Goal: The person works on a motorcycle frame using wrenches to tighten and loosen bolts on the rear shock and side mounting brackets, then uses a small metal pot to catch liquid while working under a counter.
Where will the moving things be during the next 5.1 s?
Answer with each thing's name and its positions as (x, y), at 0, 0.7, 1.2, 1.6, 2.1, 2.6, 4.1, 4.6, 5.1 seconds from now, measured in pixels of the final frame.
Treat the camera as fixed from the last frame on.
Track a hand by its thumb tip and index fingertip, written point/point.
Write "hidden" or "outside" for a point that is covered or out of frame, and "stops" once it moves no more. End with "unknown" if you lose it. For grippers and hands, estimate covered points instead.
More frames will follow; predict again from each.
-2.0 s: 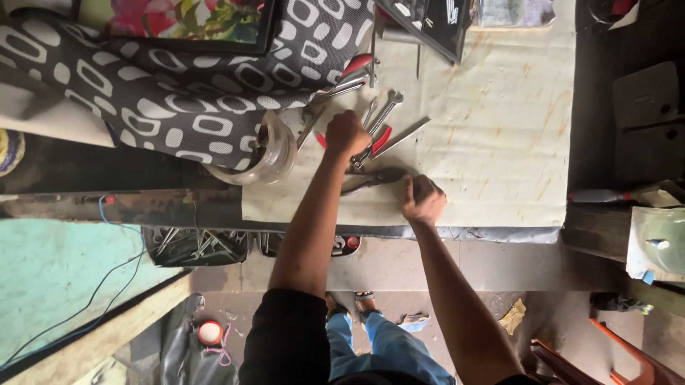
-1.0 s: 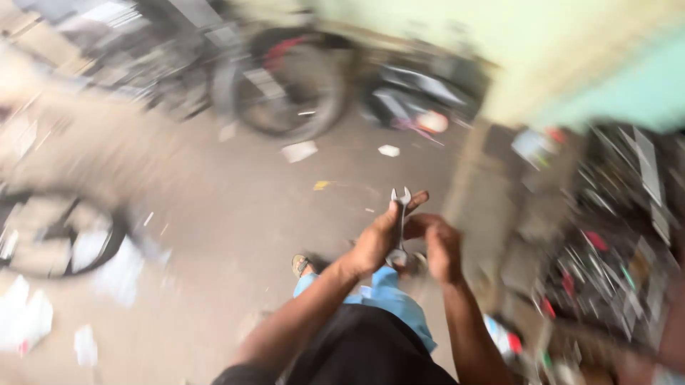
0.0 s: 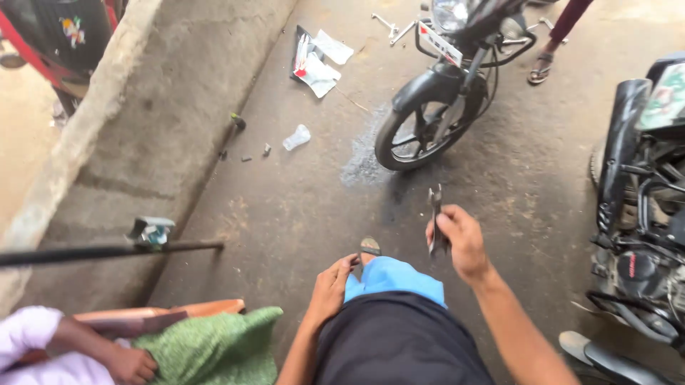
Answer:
steel double open-ended wrench: (436, 220) outside outside outside outside outside outside outside outside
left hand: (344, 263)/(354, 257) outside outside outside outside outside outside stops
right hand: (441, 218)/(433, 220) outside outside outside outside outside outside outside outside

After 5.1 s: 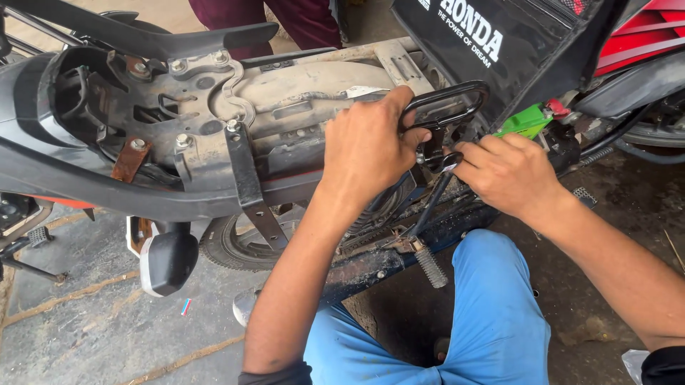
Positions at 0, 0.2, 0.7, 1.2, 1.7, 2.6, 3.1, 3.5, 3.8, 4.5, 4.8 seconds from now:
black metal loop handle with hook: (442, 109) (447, 111) (454, 118) (456, 121) (459, 119) (462, 120) (467, 128) stops
right hand: (466, 164)/(465, 165) (462, 157)/(457, 151) (451, 175)/(449, 182) (436, 168)/(436, 165) (467, 171)/(463, 166) (461, 173)/(461, 167) (460, 180)/(456, 177) (457, 167)/(465, 171) (423, 167)/(418, 166) (432, 165)/(440, 168) (433, 164)/(433, 165)

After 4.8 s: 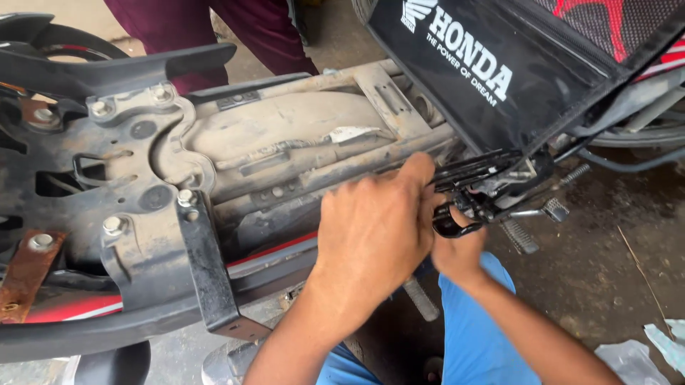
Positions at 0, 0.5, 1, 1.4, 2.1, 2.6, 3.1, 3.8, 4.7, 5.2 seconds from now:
steel double open-ended wrench: hidden hidden hidden hidden hidden hidden hidden (479, 194) (435, 191) (470, 210)
black metal loop handle with hook: (471, 171) (482, 175) (481, 181) (478, 177) (472, 160) (472, 160) (472, 160) hidden hidden (476, 166)
flat black metal bracket with bent end: hidden hidden hidden hidden (367, 255) (381, 248) (385, 255) (393, 256) stops
left hand: (429, 198)/(418, 185) (433, 203)/(421, 189) (429, 206)/(420, 192) (432, 206)/(419, 189) (360, 285)/(332, 274) (356, 263)/(352, 277) (369, 266)/(337, 259) (359, 231)/(351, 267) (362, 240)/(353, 263) (471, 215)/(442, 182)
right hand: (430, 211)/(429, 211) (410, 218)/(415, 213) (454, 210)/(460, 213) (437, 215)/(439, 211) (463, 192)/(471, 199) (457, 205)/(461, 205) (431, 200)/(451, 202) (464, 171)/(501, 152) (397, 175)/(467, 184) (467, 222)/(476, 219)

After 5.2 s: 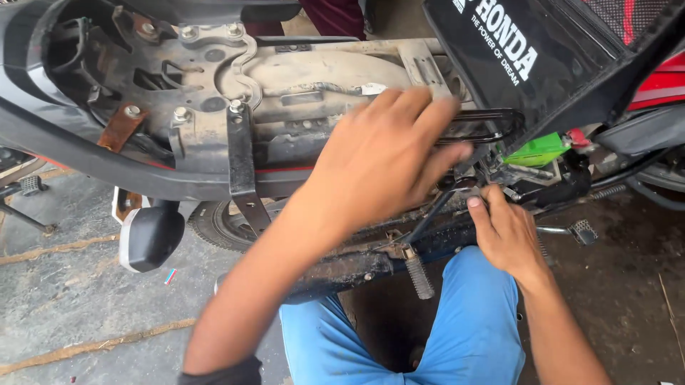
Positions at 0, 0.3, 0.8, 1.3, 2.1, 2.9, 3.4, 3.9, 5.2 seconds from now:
flat black metal bracket with bent end: (394, 199) (395, 198) (398, 197) (399, 198) (402, 198) (403, 197) (403, 196) (402, 196) (406, 205)
left hand: (456, 154)/(438, 124) (453, 137)/(435, 108) (408, 204)/(367, 207) (408, 202)/(367, 212) (410, 199)/(371, 212) (411, 197)/(372, 209) (412, 196)/(371, 211) (412, 198)/(374, 212) (418, 196)/(374, 210)
right hand: (473, 197)/(482, 197) (478, 184)/(469, 174) (468, 168)/(475, 177) (426, 184)/(430, 176) (445, 168)/(462, 176) (478, 164)/(493, 176) (443, 160)/(484, 168) (454, 167)/(471, 182) (446, 177)/(458, 176)

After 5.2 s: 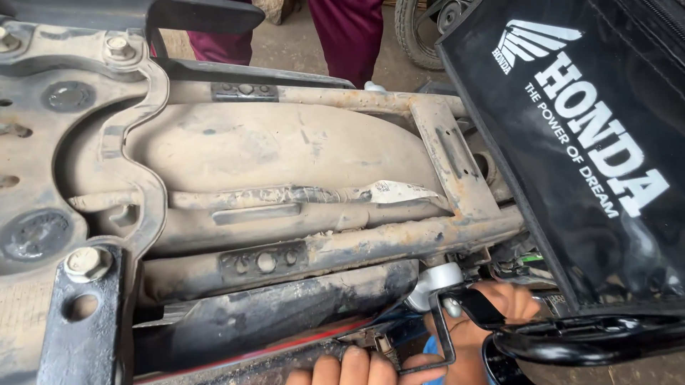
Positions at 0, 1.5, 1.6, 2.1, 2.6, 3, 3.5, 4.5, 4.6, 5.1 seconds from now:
steel double open-ended wrench: hidden hidden hidden hidden hidden hidden hidden (490, 382) (410, 355) (381, 342)
flat black metal bracket with bent end: (417, 366) (419, 356) (421, 358) (419, 360) (417, 356) (423, 364) (416, 367) (369, 350) (370, 347) (377, 377)
left hand: (435, 349)/(365, 368) (439, 358)/(369, 377) (439, 358)/(372, 380) (439, 369)/(372, 374) (438, 366)/outside (440, 369)/outside (439, 367)/outside outside/(307, 352) outside/(305, 352) outside/(292, 378)
right hand: (458, 289)/(468, 283) (501, 260)/(514, 293) (500, 263)/(506, 286) (496, 294)/(490, 291) (481, 286)/(484, 282) (479, 288)/(485, 285) (492, 294)/(482, 304) (461, 368)/(468, 373) (396, 368)/(405, 366) (378, 352)/(383, 335)

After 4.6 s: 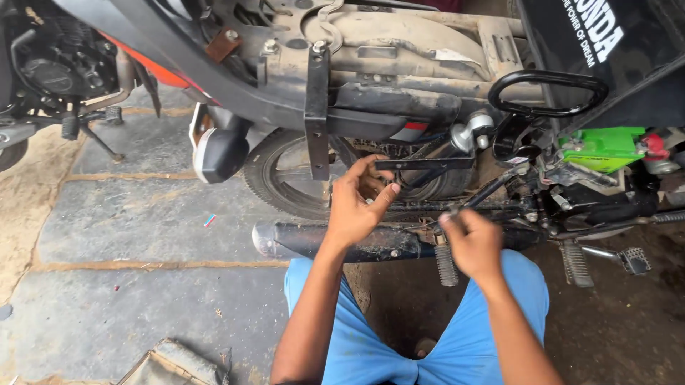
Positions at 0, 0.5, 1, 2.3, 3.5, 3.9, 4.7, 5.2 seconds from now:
steel double open-ended wrench: (455, 217) (438, 231) (442, 249) hidden hidden hidden hidden hidden
flat black metal bracket with bent end: (423, 164) (423, 164) (431, 162) (428, 183) (419, 164) (426, 168) (446, 167) (459, 165)
small silver wrench: hidden hidden hidden (429, 285) (429, 285) (429, 285) (419, 304) (402, 304)
left hand: (396, 187)/(384, 161) (394, 185)/(376, 157) (376, 184)/(370, 181) (337, 98)/(336, 94) (316, 93)/(283, 108) (335, 171)/(318, 163) (456, 174)/(412, 178) (468, 169)/(431, 176)
right hand: (443, 222)/(451, 227) (434, 237)/(440, 227) (443, 257)/(446, 245) (471, 164)/(425, 180) (437, 142)/(415, 148) (425, 273)/(419, 277) (406, 316)/(419, 321) (400, 317)/(401, 326)

